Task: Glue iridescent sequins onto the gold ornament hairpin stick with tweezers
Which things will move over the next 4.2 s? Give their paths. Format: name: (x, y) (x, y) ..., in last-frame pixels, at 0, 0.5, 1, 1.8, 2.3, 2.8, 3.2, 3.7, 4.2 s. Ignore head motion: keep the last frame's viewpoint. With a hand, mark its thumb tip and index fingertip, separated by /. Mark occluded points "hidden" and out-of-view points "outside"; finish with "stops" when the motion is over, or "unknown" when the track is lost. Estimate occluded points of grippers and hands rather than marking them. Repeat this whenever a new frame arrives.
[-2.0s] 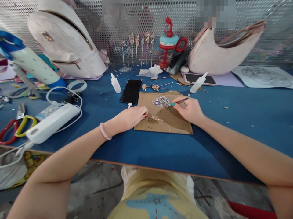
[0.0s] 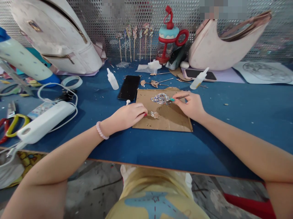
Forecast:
metal tweezers: (178, 99) (178, 99) (178, 100) (178, 99) (178, 99) (178, 100) (179, 99) (178, 99) (172, 98)

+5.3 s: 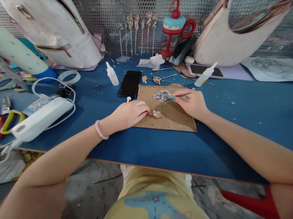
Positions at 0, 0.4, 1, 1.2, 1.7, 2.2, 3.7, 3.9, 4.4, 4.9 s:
metal tweezers: (178, 97) (179, 99) (176, 96) (176, 91) (175, 91) hidden hidden hidden hidden hidden
left hand: (148, 113)/(148, 114) (148, 112)/(148, 113) (148, 112)/(148, 113) (148, 112)/(148, 113) (147, 111)/(148, 113) (145, 110)/(147, 112) (141, 110)/(145, 112) stops
right hand: (173, 97)/(171, 98) (174, 99)/(173, 100) (172, 96)/(170, 97) (171, 92)/(168, 93) (171, 91)/(168, 93) (171, 95)/(170, 95) (177, 100)/(167, 99) (178, 100)/(168, 100) (177, 102)/(168, 100) (178, 100)/(169, 98)

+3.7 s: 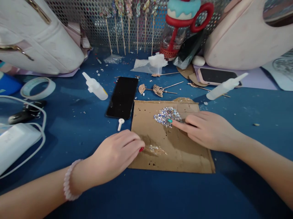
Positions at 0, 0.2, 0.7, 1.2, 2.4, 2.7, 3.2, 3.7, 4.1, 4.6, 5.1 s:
right hand: (187, 126)/(172, 122) (188, 127)/(173, 123) (188, 130)/(174, 126) (189, 128)/(176, 123) (192, 130)/(178, 122) (193, 126)/(178, 119) (195, 127)/(180, 119) (198, 130)/(183, 121) (197, 129)/(182, 121) (200, 130)/(181, 123) (201, 132)/(183, 123)

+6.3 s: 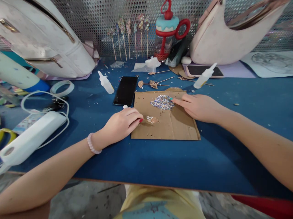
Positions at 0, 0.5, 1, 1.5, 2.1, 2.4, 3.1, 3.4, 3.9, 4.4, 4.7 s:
right hand: (184, 105)/(173, 101) (185, 107)/(173, 103) (184, 106)/(173, 102) (178, 102)/(166, 98) (179, 104)/(167, 100) (179, 103)/(167, 98) (180, 103)/(169, 97) (182, 104)/(171, 98) (183, 105)/(172, 100) (171, 105)/(160, 100) (174, 105)/(162, 100)

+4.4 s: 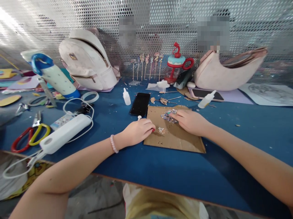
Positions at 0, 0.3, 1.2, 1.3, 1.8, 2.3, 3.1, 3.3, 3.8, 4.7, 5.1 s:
gold ornament hairpin stick: (160, 130) (160, 130) (162, 133) (162, 134) stops
left hand: (152, 129)/(153, 131) (153, 129)/(153, 131) (154, 130)/(155, 132) (155, 130)/(155, 132) (156, 134)/(157, 134) stops
right hand: (179, 120)/(169, 115) (181, 120)/(171, 115) (186, 123)/(175, 118) (185, 123)/(175, 118) (186, 124)/(176, 119) (187, 123)/(177, 118) (188, 122)/(179, 117) (188, 121)/(179, 116) (186, 120)/(177, 115) (183, 119)/(174, 114) (183, 116)/(175, 111)

